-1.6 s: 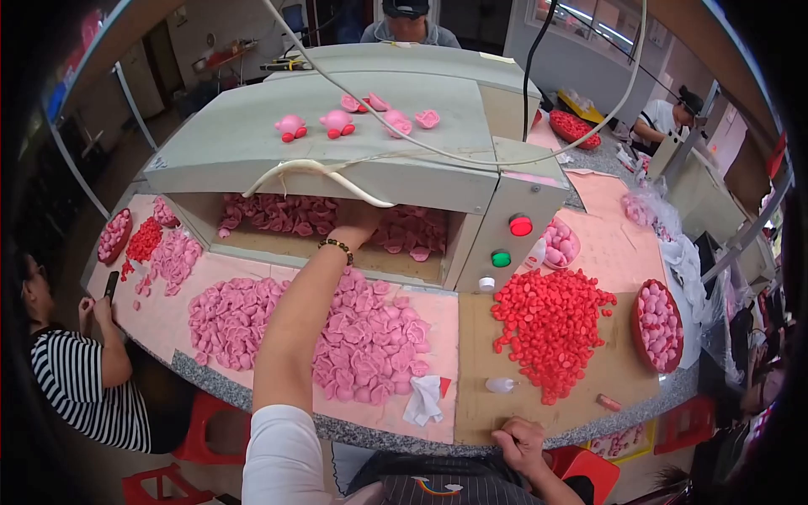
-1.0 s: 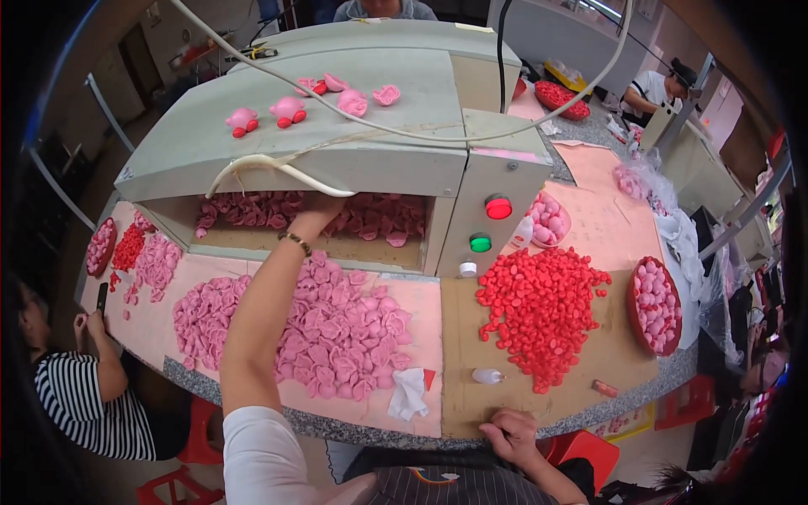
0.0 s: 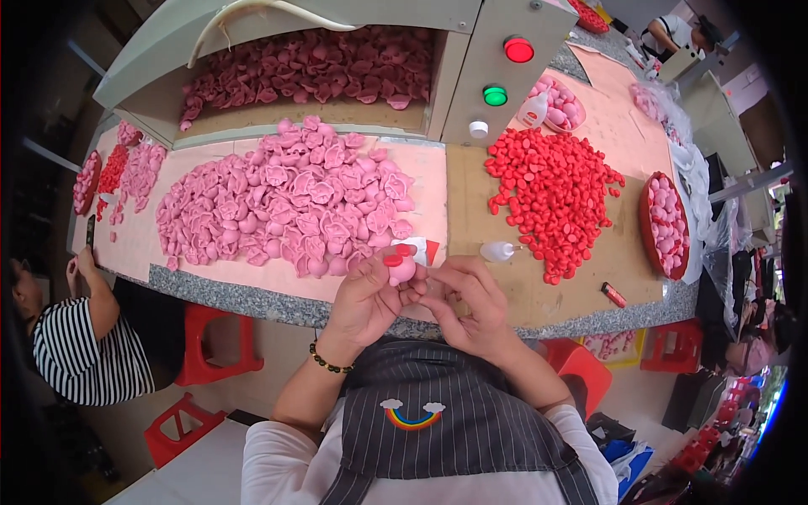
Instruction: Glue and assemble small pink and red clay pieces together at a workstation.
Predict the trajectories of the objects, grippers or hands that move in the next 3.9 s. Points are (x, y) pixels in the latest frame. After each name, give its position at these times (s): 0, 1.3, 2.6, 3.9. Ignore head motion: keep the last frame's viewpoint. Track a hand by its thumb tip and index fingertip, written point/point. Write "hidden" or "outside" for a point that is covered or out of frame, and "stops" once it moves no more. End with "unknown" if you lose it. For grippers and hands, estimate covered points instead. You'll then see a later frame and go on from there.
pink round figure with red feet: (400, 264) (427, 282) (428, 296) (425, 344)
left hand: (374, 260)/(409, 248) (400, 263)/(432, 282) (427, 303)/(425, 276) (429, 380)/(443, 322)
right hand: (428, 297)/(433, 273) (419, 302)/(426, 265) (422, 308)/(427, 274) (430, 346)/(422, 326)

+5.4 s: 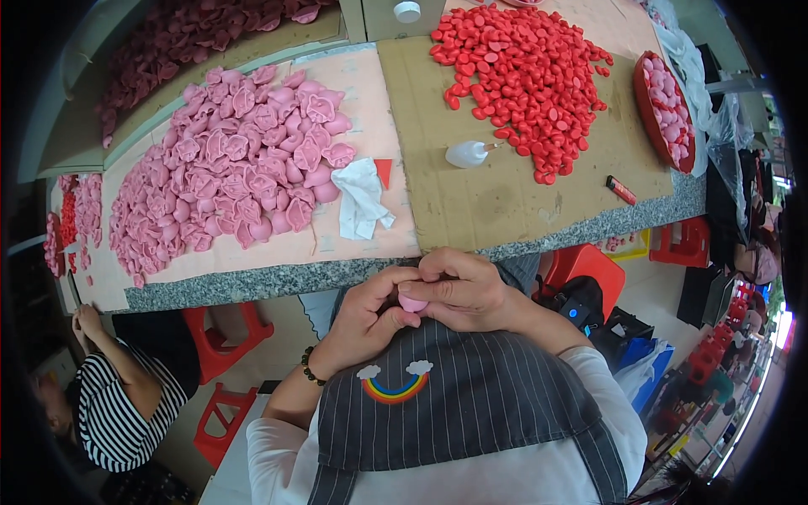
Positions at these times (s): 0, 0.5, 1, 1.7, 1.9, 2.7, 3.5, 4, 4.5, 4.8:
pink round figure with red feet: (413, 300) (416, 300) (413, 297) (400, 261) (400, 257) (402, 247) stops
small translucent glue bottle with needle tip: (468, 154) (468, 154) (468, 154) (468, 158) (474, 215) (482, 269) (477, 273) (473, 277) stops
left hand: (422, 315)/(421, 283) (427, 323)/(423, 274) (428, 321)/(421, 273) (413, 275)/(406, 243) (410, 271)/(404, 239) (410, 265)/(400, 228) stops
right hand: (416, 303)/(405, 288) (421, 301)/(409, 288) (415, 300)/(403, 272) (461, 178)/(473, 150) (463, 228)/(466, 203) (459, 290)/(480, 248) (459, 291)/(476, 252) stops

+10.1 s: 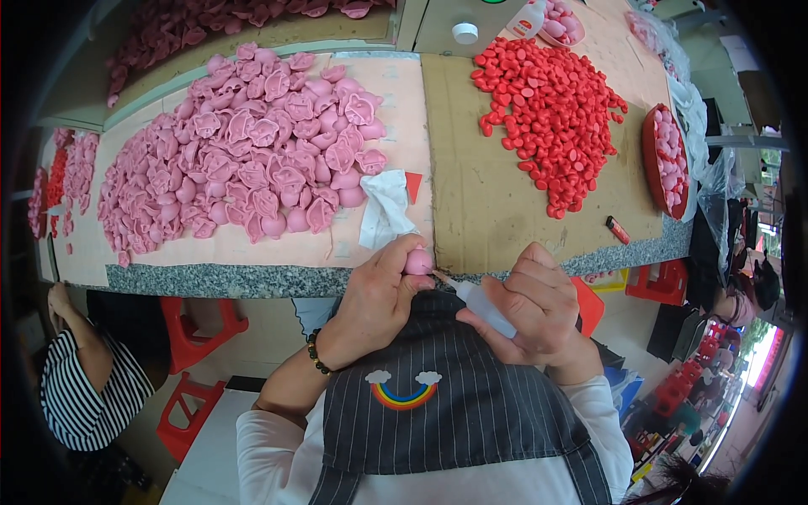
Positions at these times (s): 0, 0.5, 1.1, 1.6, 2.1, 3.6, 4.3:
pink round figure with red feet: (419, 261) (403, 258) (384, 254) (392, 254) (403, 259) (412, 267) (402, 256)
small translucent glue bottle with needle tip: (484, 307) (516, 259) (495, 210) stops
left hand: (421, 280)/(420, 242) (413, 274)/(411, 234) (342, 239)/(393, 231) (370, 262)/(387, 224) (393, 271)/(398, 236) (384, 247)/(416, 259) (375, 234)/(412, 245)
right hand: (466, 314)/(489, 288) (489, 275)/(504, 244) (479, 216)/(488, 194) (477, 216)/(489, 192) (452, 287)/(475, 256) (435, 258)/(427, 255) (409, 282)/(417, 243)

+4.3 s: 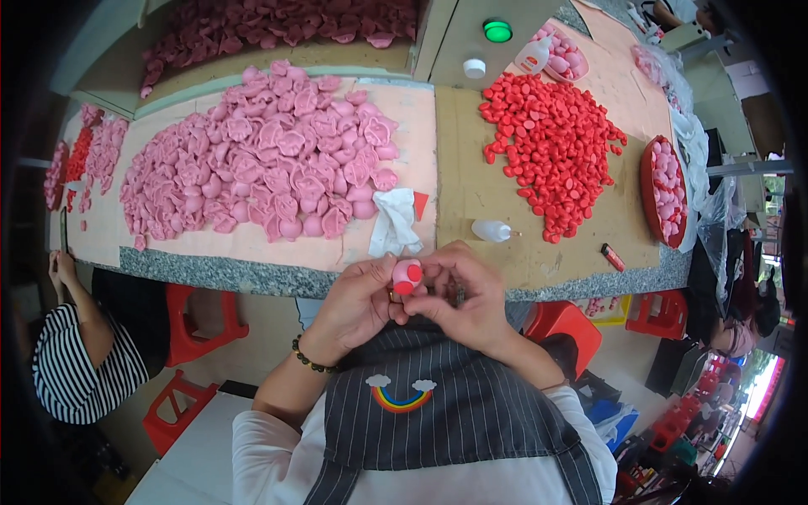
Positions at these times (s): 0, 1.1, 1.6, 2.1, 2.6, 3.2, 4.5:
small translucent glue bottle with needle tip: (492, 231) (499, 238) (453, 282) (481, 258) (465, 266) stops
red lighter: (612, 256) (612, 256) (612, 256) (595, 257) (514, 237) (514, 246) (518, 241)
left hand: (384, 255)/(416, 268) (399, 150)/(406, 162) (435, 293)/(443, 260) (472, 256)/(478, 242) (460, 270)/(463, 258) stops
right hand: (411, 300)/(420, 265) (492, 259)/(505, 245) (495, 275)/(502, 260) (583, 265)/(590, 249) (508, 242)/(491, 234) (530, 227)/(496, 247) (526, 241)/(503, 244)

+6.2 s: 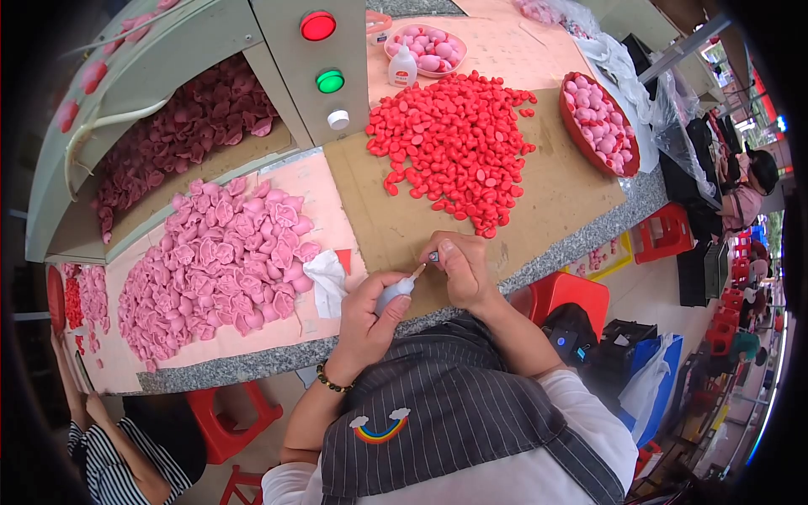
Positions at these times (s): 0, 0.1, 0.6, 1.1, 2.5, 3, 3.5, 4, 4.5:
red lighter: (434, 258) (434, 257) (434, 257) (433, 260) (433, 258) (435, 260) (434, 256) (572, 193) (581, 177)
right hand: (445, 242)/(425, 259) (445, 243)/(425, 259) (444, 243)/(425, 260) (444, 243)/(424, 260) (444, 242)/(425, 259) (445, 244)/(424, 261) (446, 240)/(425, 258) (559, 192)/(550, 184) (573, 176)/(576, 172)

